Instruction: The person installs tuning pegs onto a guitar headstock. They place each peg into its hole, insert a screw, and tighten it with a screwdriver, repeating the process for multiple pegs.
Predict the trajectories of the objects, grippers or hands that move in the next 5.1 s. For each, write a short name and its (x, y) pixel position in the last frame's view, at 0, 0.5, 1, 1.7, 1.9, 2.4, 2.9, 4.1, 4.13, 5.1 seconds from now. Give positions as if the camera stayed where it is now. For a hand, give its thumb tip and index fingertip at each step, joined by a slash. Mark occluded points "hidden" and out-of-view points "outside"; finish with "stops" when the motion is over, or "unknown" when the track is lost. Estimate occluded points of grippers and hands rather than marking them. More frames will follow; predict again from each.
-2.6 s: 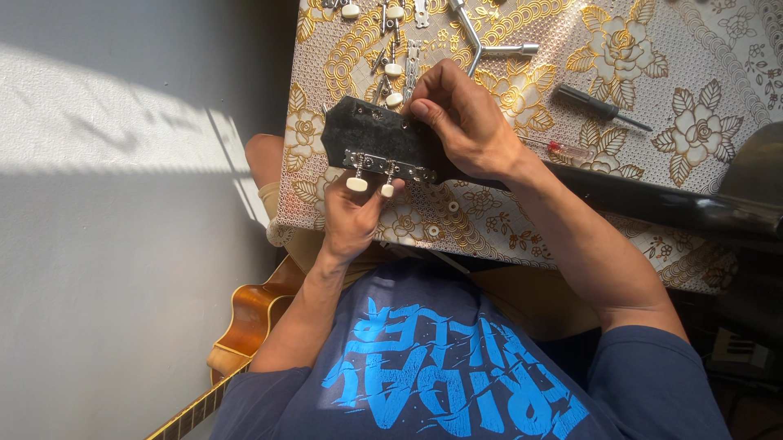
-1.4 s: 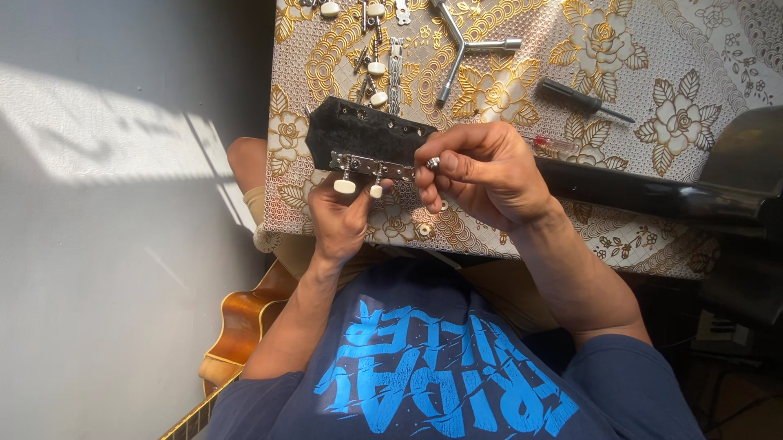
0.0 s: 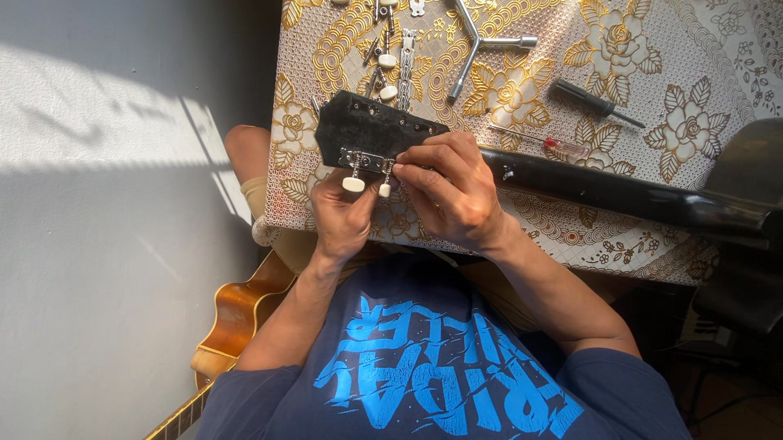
black guitar: (593, 188) (592, 188) (593, 189) (595, 189) (600, 190) (638, 197) (631, 193) (595, 189) stops
right hand: (401, 168)/(397, 172) (399, 172)/(398, 179) (401, 166)/(405, 170) (401, 172)/(404, 171) (420, 161)/(420, 154) (488, 111)/(502, 104) (486, 116)/(489, 109) (399, 167)/(397, 166) (399, 166)/(397, 166) (563, 98)/(574, 72)

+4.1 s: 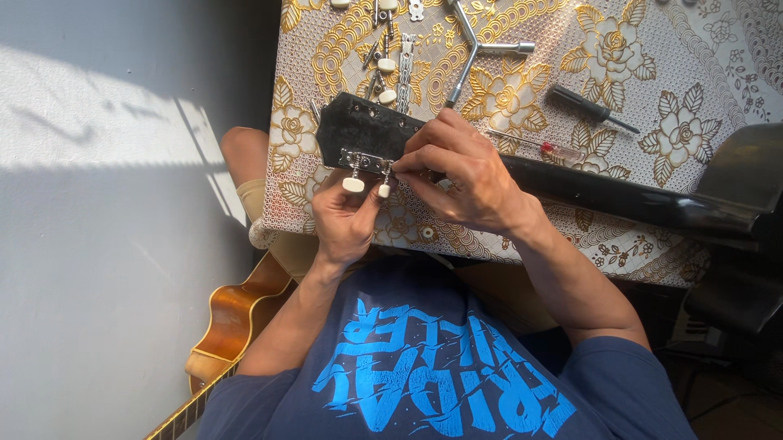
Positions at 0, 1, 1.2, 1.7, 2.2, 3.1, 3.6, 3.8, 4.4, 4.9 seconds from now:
black guitar: (593, 193) (591, 193) (587, 191) (612, 198) (599, 194) (596, 194) (603, 197) (606, 198) (598, 195) (595, 195)
black-handled screwdriver: (591, 109) (583, 100) (597, 78) (483, 176) (469, 173) (451, 186) (447, 187) (437, 185) stops
right hand: (400, 170)/(398, 169) (560, 103)/(571, 77) (577, 84)/(591, 68) (509, 188)/(539, 167) (496, 186)/(521, 164) (448, 199)/(449, 193) (456, 208)/(447, 198) (491, 208)/(454, 195) (432, 200)/(470, 182) (449, 187)/(420, 164)

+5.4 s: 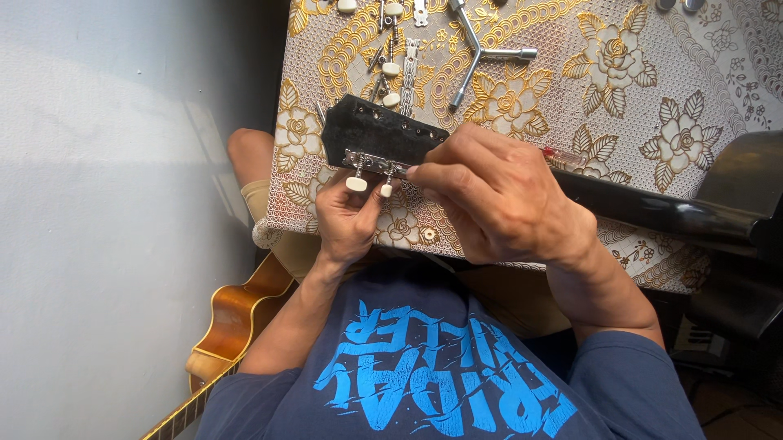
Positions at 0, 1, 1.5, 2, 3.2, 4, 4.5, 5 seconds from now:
black guitar: (597, 198) (599, 197) (604, 197) (605, 196) (604, 196) (605, 197) (625, 200) (617, 204)
right hand: (435, 187)/(415, 174) (458, 184)/(420, 168) (439, 185)/(424, 170) (428, 180)/(419, 160) (428, 180)/(416, 173) (397, 193)/(432, 186) (443, 181)/(440, 177) (408, 181)/(471, 176)

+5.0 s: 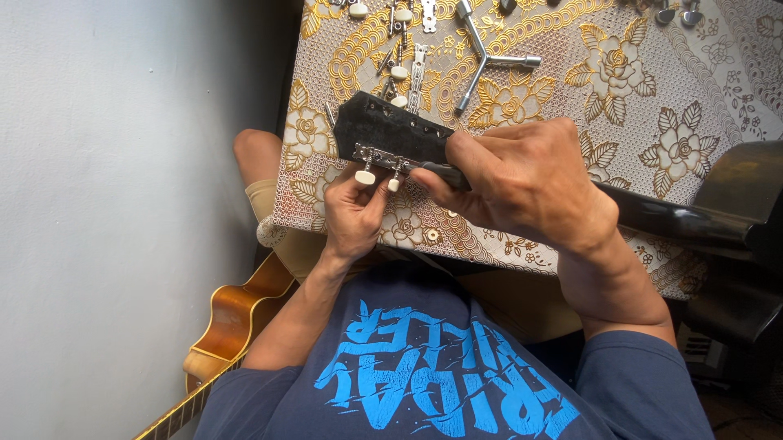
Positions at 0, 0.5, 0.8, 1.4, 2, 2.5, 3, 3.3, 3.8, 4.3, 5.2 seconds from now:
black guitar: (618, 204) (613, 204) (617, 201) (614, 203) (618, 202) (626, 200) (617, 199) (612, 200) (641, 209) (626, 202) (606, 200)
black-handled screwdriver: (448, 175) (438, 174) (427, 171) (436, 172) (440, 173) (431, 168) (438, 170) (435, 172) (432, 168) (430, 166) (428, 173)
right hand: (416, 175)/(477, 171) (422, 203)/(417, 178) (443, 179)/(429, 158) (435, 154)/(487, 183) (426, 206)/(425, 175) (437, 180)/(439, 162) (425, 160)/(481, 176) (409, 193)/(431, 172) (446, 171)/(438, 162) (426, 177)/(436, 158) (421, 195)/(420, 148)

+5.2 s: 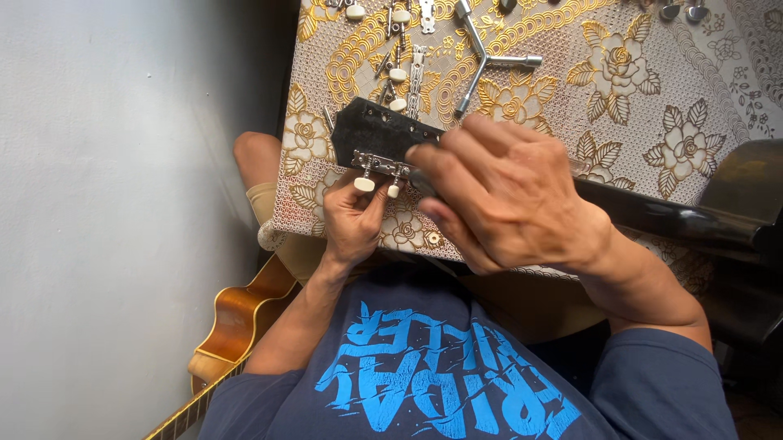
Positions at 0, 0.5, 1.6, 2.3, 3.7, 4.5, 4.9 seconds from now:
black guitar: (612, 205) (627, 203) (639, 209) (674, 209) (713, 218) (627, 205) (657, 217)
black-handled screwdriver: (428, 182) (433, 175) (434, 172) (426, 172) (436, 180) (439, 179) (459, 176)
left hand: (390, 180)/(393, 181) (391, 177)/(396, 179) (392, 179)/(391, 198) (391, 177)/(390, 197) (388, 178)/(395, 180) stops
right hand: (421, 205)/(420, 156) (463, 184)/(418, 161) (441, 187)/(445, 172) (440, 177)/(455, 188) (444, 176)/(443, 190) (445, 191)/(444, 193) (464, 187)/(477, 175)

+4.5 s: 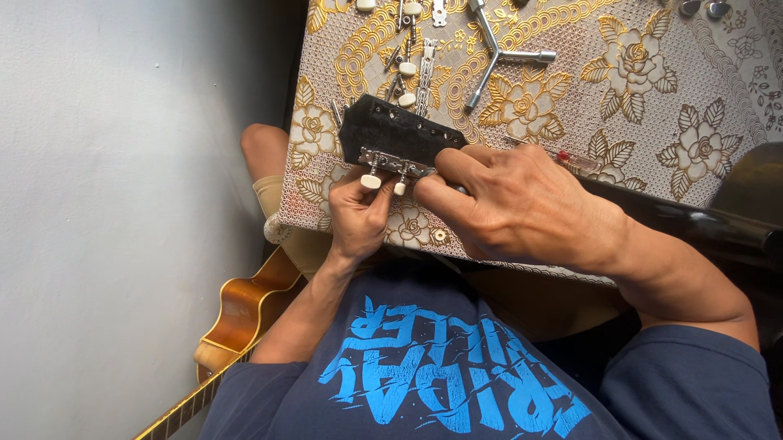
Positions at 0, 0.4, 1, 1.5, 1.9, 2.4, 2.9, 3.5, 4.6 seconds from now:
black guitar: (636, 208) (667, 220) (611, 202) (610, 199) (648, 212) (619, 211) (598, 231) (620, 207) (622, 197)
black-handled screwdriver: (445, 180) (466, 178) (627, 108) (600, 124) stops
tuning peg with white button: hidden hidden hidden hidden hidden (342, 115) (342, 115) hidden (450, 191)
left hand: (393, 177)/(401, 177) (396, 177)/(399, 175) (392, 173)/(397, 175) (402, 172)/(410, 179) (402, 173)/(408, 177) (399, 187)/(408, 200) (315, 131)/(317, 122) (363, 122)/(346, 123) (447, 195)/(445, 188)
right hand: (451, 191)/(450, 194) (472, 190)/(485, 178) (640, 119)/(648, 107) (611, 132)/(617, 123) (509, 199)/(529, 150) (498, 195)/(493, 157) (484, 233)/(480, 203) (498, 196)/(498, 160) (458, 176)/(454, 172)

